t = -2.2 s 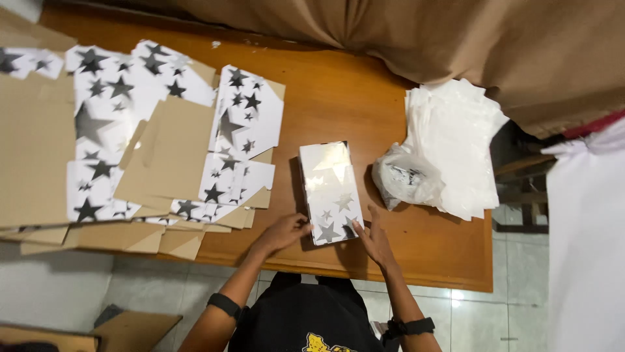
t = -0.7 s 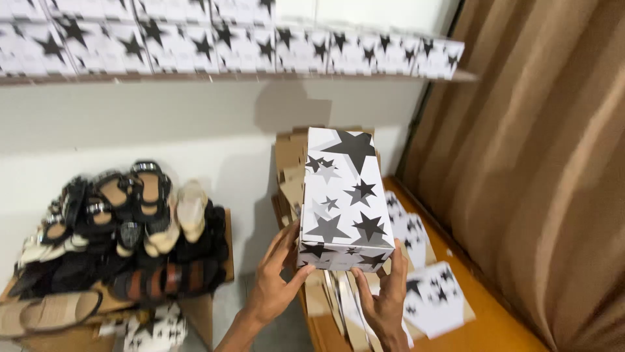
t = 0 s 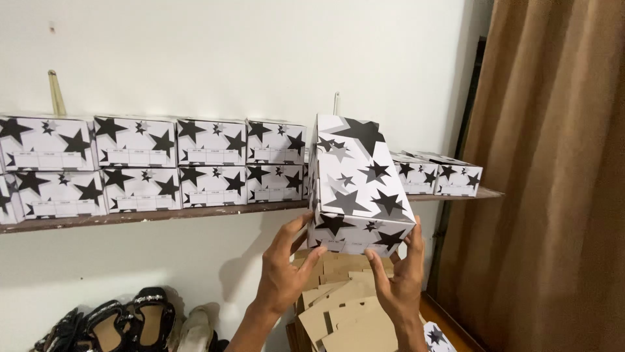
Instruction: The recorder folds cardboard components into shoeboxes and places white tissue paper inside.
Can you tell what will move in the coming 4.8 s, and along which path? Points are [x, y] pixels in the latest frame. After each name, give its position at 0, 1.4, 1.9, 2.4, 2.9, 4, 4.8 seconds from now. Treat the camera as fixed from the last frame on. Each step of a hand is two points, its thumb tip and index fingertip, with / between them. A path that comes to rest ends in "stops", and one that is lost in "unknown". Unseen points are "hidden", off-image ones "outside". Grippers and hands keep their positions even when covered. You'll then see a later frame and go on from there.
star-patterned shoebox: [357, 184] [312, 130] hidden hidden hidden hidden hidden
star-patterned foldable cardboard shoebox: [438, 340] [438, 340] [438, 340] [438, 340] outside outside outside
left hand: [326, 251]/[310, 215] [302, 162]/[294, 143] [346, 307]/[343, 291] outside outside outside outside
right hand: [371, 251]/[415, 218] [320, 163]/[330, 143] [373, 299]/[379, 284] outside outside outside outside

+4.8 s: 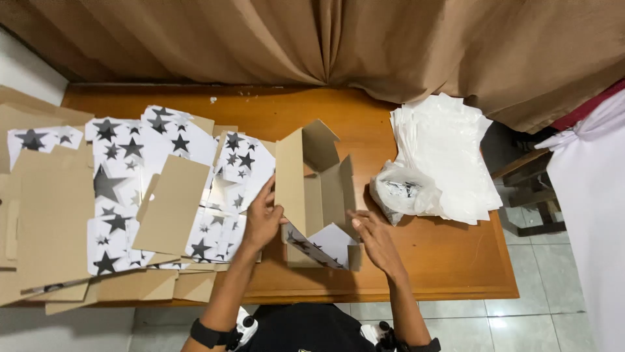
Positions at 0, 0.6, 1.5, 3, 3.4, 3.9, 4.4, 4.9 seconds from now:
star-patterned foldable cardboard shoebox: [317, 200] [351, 185] [360, 198] [341, 202] [340, 209] [344, 209] [350, 210] [349, 207]
left hand: [280, 206]/[272, 174] [311, 216]/[301, 185] [358, 232]/[336, 191] [287, 196]/[290, 197] [298, 215]/[287, 207] [299, 218]/[287, 192] [313, 216]/[294, 191] [312, 217]/[296, 191]
right hand: [355, 221]/[348, 216] [371, 207]/[379, 174] [355, 236]/[366, 192] [379, 198]/[399, 182] [367, 217]/[373, 200] [373, 220]/[381, 180] [373, 219]/[378, 207] [380, 225]/[389, 195]

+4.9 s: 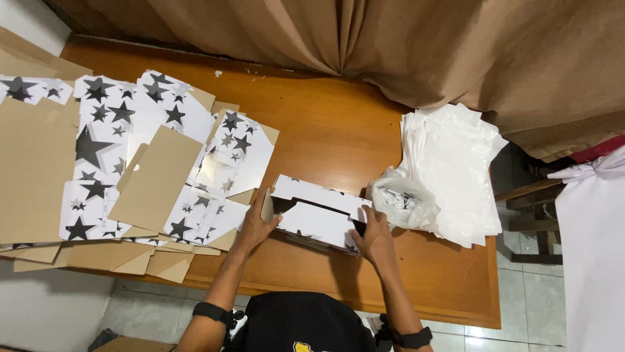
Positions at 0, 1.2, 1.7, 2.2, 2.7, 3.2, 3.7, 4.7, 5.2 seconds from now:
left hand: [281, 217]/[269, 187] [281, 235]/[281, 205] [295, 236]/[292, 201] [295, 235]/[293, 198] [298, 236]/[294, 201] [292, 239]/[300, 203] [284, 245]/[298, 216] [294, 248]/[296, 215] [300, 231]/[262, 196]
right hand: [351, 235]/[365, 206] [366, 216]/[372, 200] [353, 226]/[363, 208] [349, 248]/[352, 208] [360, 242]/[349, 217] [348, 248]/[348, 215] [341, 247]/[348, 218] [341, 249]/[349, 219] [343, 235]/[378, 203]

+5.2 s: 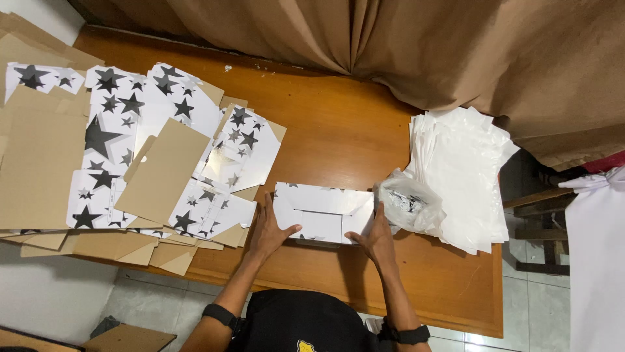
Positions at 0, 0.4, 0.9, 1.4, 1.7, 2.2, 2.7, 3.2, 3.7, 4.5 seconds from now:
star-patterned foldable cardboard shoebox: [323, 213] [319, 195] [319, 194] [318, 204] [315, 206] [319, 200] [316, 202] [315, 211] [311, 216] [314, 208]
left hand: [303, 228]/[265, 193] [294, 219]/[258, 188] [278, 224]/[263, 209] [255, 219]/[258, 214] [264, 191]/[264, 181] [258, 198]/[258, 199] [270, 209]/[256, 196] [270, 233]/[268, 215] [270, 183]/[260, 175] [283, 203]/[268, 181]
right hand: [347, 234]/[382, 202] [345, 220]/[374, 202] [361, 227]/[374, 216] [374, 226]/[375, 220] [339, 249]/[337, 232] [339, 223]/[368, 198] [350, 231]/[381, 201] [353, 241]/[358, 214] [365, 205]/[380, 198] [344, 220]/[362, 194]

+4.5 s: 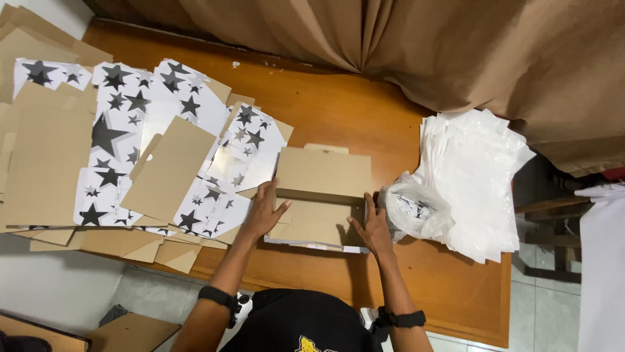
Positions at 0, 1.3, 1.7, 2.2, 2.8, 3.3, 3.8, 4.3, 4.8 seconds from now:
white tissue paper sheet: hidden [463, 188] [463, 188] [463, 188] [466, 184] [491, 192] [414, 227] [332, 220] [324, 220]
left hand: [289, 202]/[275, 178] [281, 259]/[276, 231] [346, 291]/[346, 263] [451, 295]/[452, 266] [473, 259]/[488, 244] [504, 256]/[505, 234] [373, 241]/[372, 207] [279, 214]/[272, 202] [276, 220]/[270, 211]
right hand: [350, 221]/[370, 195] [338, 279]/[359, 254] [384, 310]/[405, 288] [461, 297]/[477, 281] [469, 263]/[480, 246] [507, 253]/[506, 248] [383, 238]/[382, 229] [376, 237]/[387, 226] [377, 233]/[392, 225]

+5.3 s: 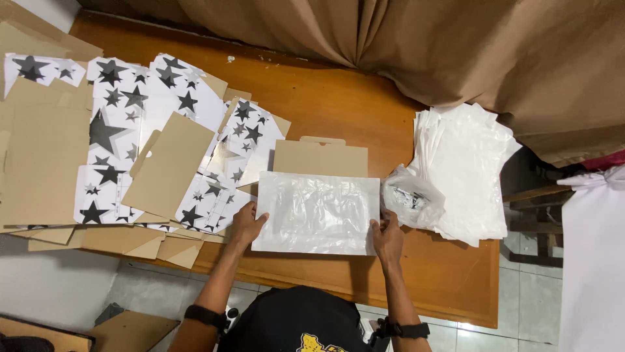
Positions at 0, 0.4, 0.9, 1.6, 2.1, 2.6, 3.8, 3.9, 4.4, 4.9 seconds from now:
star-patterned foldable cardboard shoebox: [320, 162] [320, 162] [320, 162] [320, 162] [320, 162] [320, 162] [320, 162] [320, 162] [292, 202] [279, 212]
white tissue paper sheet: [316, 213] [323, 215] [320, 228] [317, 226] stops
small white sachet: hidden hidden hidden hidden hidden hidden [380, 224] [363, 223] hidden hidden
left hand: [267, 216]/[260, 214] [299, 224]/[306, 208] [292, 231]/[307, 206] [294, 242]/[298, 203] [335, 220]/[334, 212] [406, 229]/[409, 213] [374, 224]/[372, 210] [346, 221]/[344, 210] [268, 192]/[255, 177] [248, 177]/[261, 177]
right hand: [373, 222]/[382, 213] [351, 223]/[343, 209] [343, 228]/[335, 206] [333, 236]/[337, 208] [377, 234]/[375, 221] [417, 231]/[412, 220] [386, 224]/[387, 221] [370, 225]/[370, 219] [345, 198]/[363, 180] [388, 200]/[366, 195]

